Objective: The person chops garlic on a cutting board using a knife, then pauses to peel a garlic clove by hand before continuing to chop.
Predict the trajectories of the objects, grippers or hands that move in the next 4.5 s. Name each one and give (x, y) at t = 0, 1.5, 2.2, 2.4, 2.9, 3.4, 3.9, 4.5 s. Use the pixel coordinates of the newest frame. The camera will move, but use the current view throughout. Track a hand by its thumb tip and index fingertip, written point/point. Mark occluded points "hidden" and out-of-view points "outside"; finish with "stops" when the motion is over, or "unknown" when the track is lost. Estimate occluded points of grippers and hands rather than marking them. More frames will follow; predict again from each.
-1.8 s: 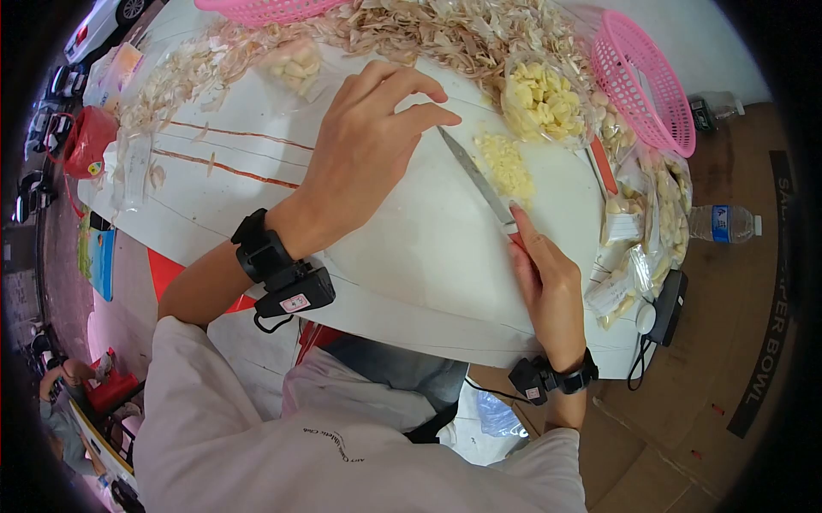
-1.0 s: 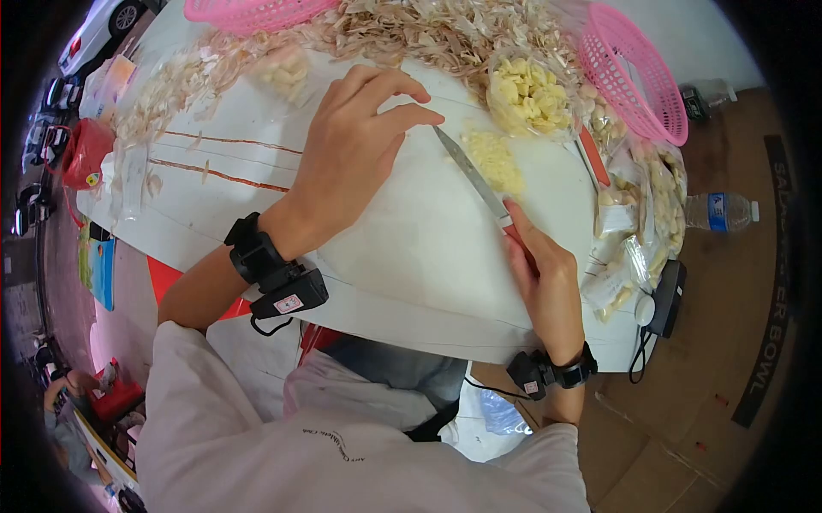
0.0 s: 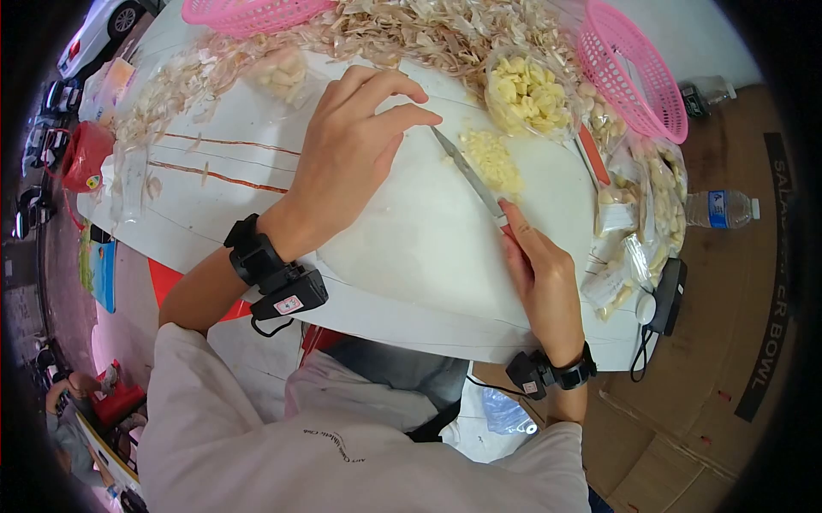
red-handled kitchen knife: (491, 203) (501, 205) (510, 202) (503, 208) (506, 207) (516, 204) (515, 203) (509, 204)
right hand: (505, 242)/(504, 198) (513, 243)/(519, 200) (518, 244)/(521, 203) (516, 247)/(516, 204) (520, 245)/(523, 203) (526, 242)/(531, 202) (528, 243)/(531, 202) (522, 248)/(528, 204)

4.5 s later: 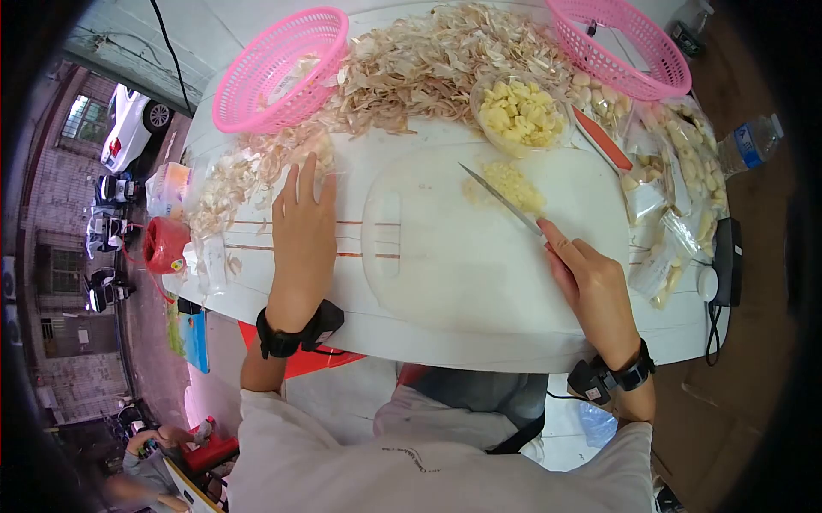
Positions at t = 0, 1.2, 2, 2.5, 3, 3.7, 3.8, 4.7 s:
red-handled kitchen knife: (527, 222) (528, 228) (538, 236) (542, 246) (540, 255) (553, 234) (549, 231) (533, 227)
left hand: (315, 213)/(332, 175) (328, 183)/(330, 178) (334, 184)/(334, 178) (335, 180)/(338, 168) (334, 183)/(336, 176) (338, 189)/(334, 185) (333, 192)/(332, 185) (341, 179)/(332, 172)
right hand: (551, 259)/(542, 218) (549, 262)/(543, 225) (557, 259)/(553, 235) (564, 269)/(555, 244) (567, 271)/(554, 245) (575, 257)/(572, 234) (573, 259)/(568, 238) (559, 249)/(553, 226)

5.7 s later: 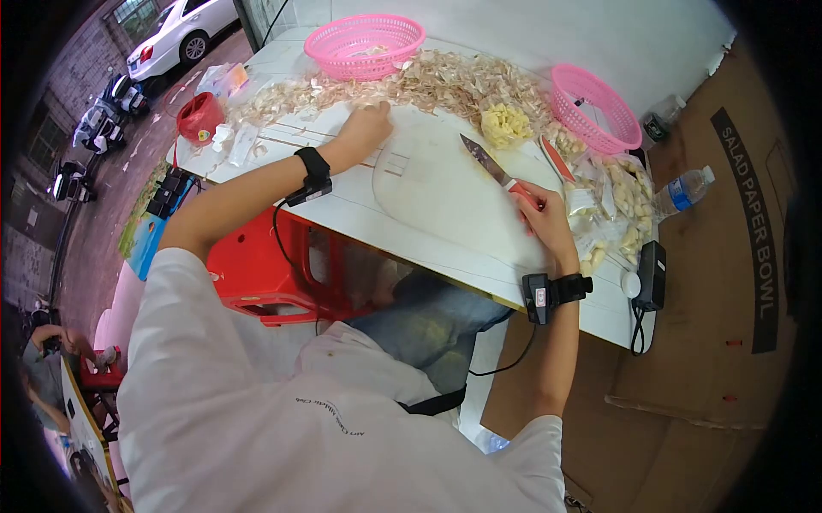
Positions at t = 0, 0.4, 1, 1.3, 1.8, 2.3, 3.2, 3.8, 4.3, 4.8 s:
peeled garlic clove: hidden hidden hidden (369, 113) (363, 147) (353, 147) (471, 133) (462, 132) (454, 143) (446, 132)
left hand: (372, 131)/(371, 126) (378, 137)/(394, 127) (371, 135)/(378, 126) (366, 125)/(369, 115) (363, 108)/(366, 102) (355, 160)/(355, 151) (466, 135)/(476, 119) (455, 136)/(461, 124) (452, 147)/(454, 139) (446, 135)/(446, 124)

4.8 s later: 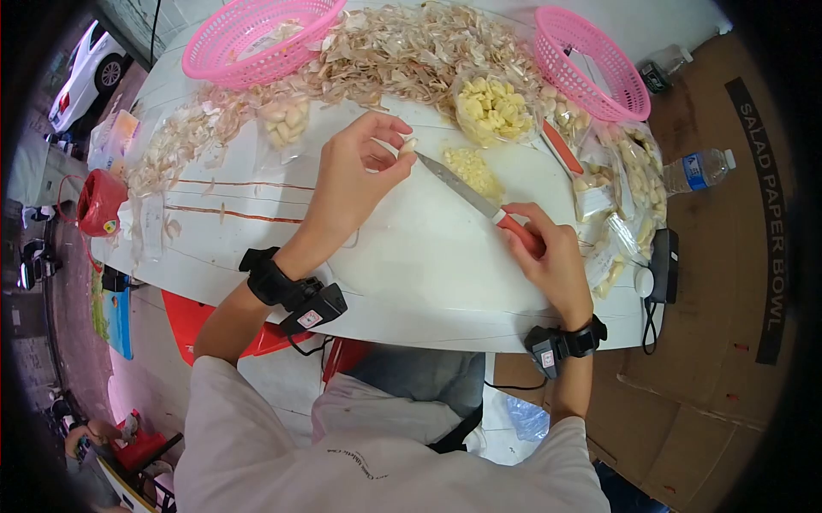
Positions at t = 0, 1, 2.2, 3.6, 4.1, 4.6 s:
red-handled kitchen knife: (487, 208) (511, 215) (520, 181) (546, 187) (543, 212) (540, 227)
peeled garlic clove: (408, 147) (418, 162) stops
left hand: (410, 157)/(407, 137) (421, 174)/(421, 157) (419, 172)/(417, 142) stops
right hand: (511, 238)/(510, 212) (539, 237)/(535, 220) (550, 203)/(546, 185) (568, 215)/(569, 197) (554, 245)/(558, 232) (553, 262)/(559, 248)

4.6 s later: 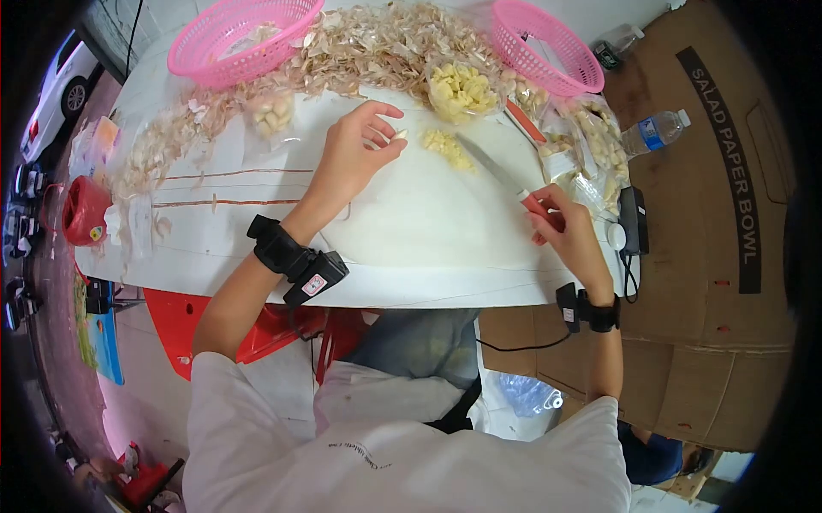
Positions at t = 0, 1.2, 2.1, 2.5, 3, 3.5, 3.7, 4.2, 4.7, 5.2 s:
red-handled kitchen knife: (514, 187) (494, 163) (452, 160) (438, 166) (431, 177) stops
peeled garlic clove: (399, 136) (399, 130) (406, 157) (410, 157) (407, 163) (405, 168) stops
left hand: (401, 143)/(398, 120) (398, 136)/(391, 111) (403, 162)/(397, 158) (403, 164)/(402, 155) (399, 167)/(401, 157) (398, 171)/(398, 162) (399, 170)/(401, 159) (397, 172)/(395, 162) stops
right hand: (530, 217)/(533, 204) (523, 174)/(521, 164) (469, 187)/(472, 165) (453, 189)/(457, 177) (458, 205)/(450, 182) (467, 216)/(451, 186) (464, 215)/(449, 188) stops

